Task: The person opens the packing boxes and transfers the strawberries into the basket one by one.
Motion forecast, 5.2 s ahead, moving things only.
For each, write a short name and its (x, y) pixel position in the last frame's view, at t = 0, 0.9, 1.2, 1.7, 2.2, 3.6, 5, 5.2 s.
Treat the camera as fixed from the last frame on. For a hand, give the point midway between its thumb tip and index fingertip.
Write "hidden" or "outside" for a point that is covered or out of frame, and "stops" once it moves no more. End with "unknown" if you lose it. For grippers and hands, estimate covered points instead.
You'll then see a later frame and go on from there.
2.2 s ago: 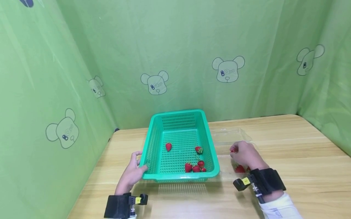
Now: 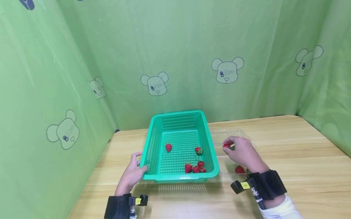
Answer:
small red strawberry: (227, 146) (221, 146) (219, 147) (215, 148) (199, 162) stops
right hand: (231, 146) (225, 147) (223, 147) (220, 149) (216, 149) (243, 167) (236, 154) (235, 153)

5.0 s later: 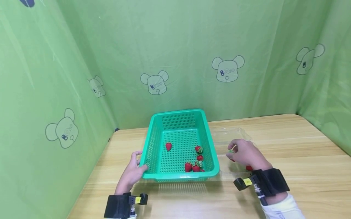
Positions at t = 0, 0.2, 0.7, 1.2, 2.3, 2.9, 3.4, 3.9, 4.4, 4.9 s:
small leafy strawberry: (232, 151) (231, 150) (230, 149) (228, 148) (222, 146) (217, 147) (211, 147) (172, 152) stops
right hand: (236, 153) (235, 152) (233, 150) (231, 148) (226, 147) (221, 146) (217, 147) (224, 142) (241, 142) (246, 151)

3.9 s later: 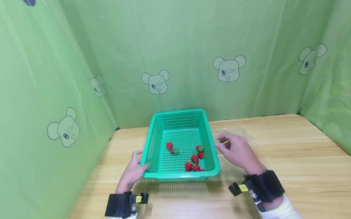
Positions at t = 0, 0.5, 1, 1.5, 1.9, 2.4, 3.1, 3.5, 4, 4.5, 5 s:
large red strawberry: (250, 168) (250, 168) (250, 168) (246, 167) (238, 169) (236, 169) (230, 165) (230, 164) (229, 159) (229, 153) (229, 151)
right hand: (224, 142) (242, 142) (247, 151) (244, 152) (239, 161) (238, 166) (238, 157) (236, 167) (235, 162) (233, 156) (232, 153)

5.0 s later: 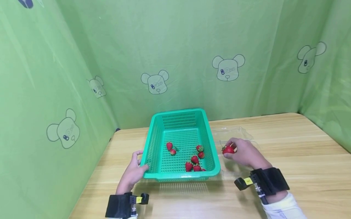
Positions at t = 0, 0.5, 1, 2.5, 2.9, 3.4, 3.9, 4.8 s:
large red strawberry: (229, 150) (227, 147) (224, 143) (201, 155) stops
small red strawberry: hidden hidden hidden hidden hidden (239, 164) (238, 158) (235, 148)
right hand: (232, 152) (231, 149) (229, 143) (223, 139) (247, 142) (246, 158) (245, 160) (239, 148)

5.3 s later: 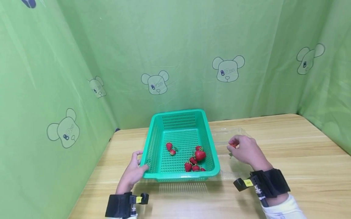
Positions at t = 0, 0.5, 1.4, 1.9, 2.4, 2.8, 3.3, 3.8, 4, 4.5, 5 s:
small red strawberry: (233, 147) (229, 146) (216, 147) (202, 164) stops
long-stemmed strawberry: hidden hidden hidden (247, 156) (241, 158) (237, 159) (238, 149) (238, 146) (237, 144) (232, 143) (224, 141)
right hand: (236, 145) (232, 144) (220, 145) (218, 142) (245, 147) (245, 157) (243, 151) (242, 146) (241, 144) (236, 143) (229, 142)

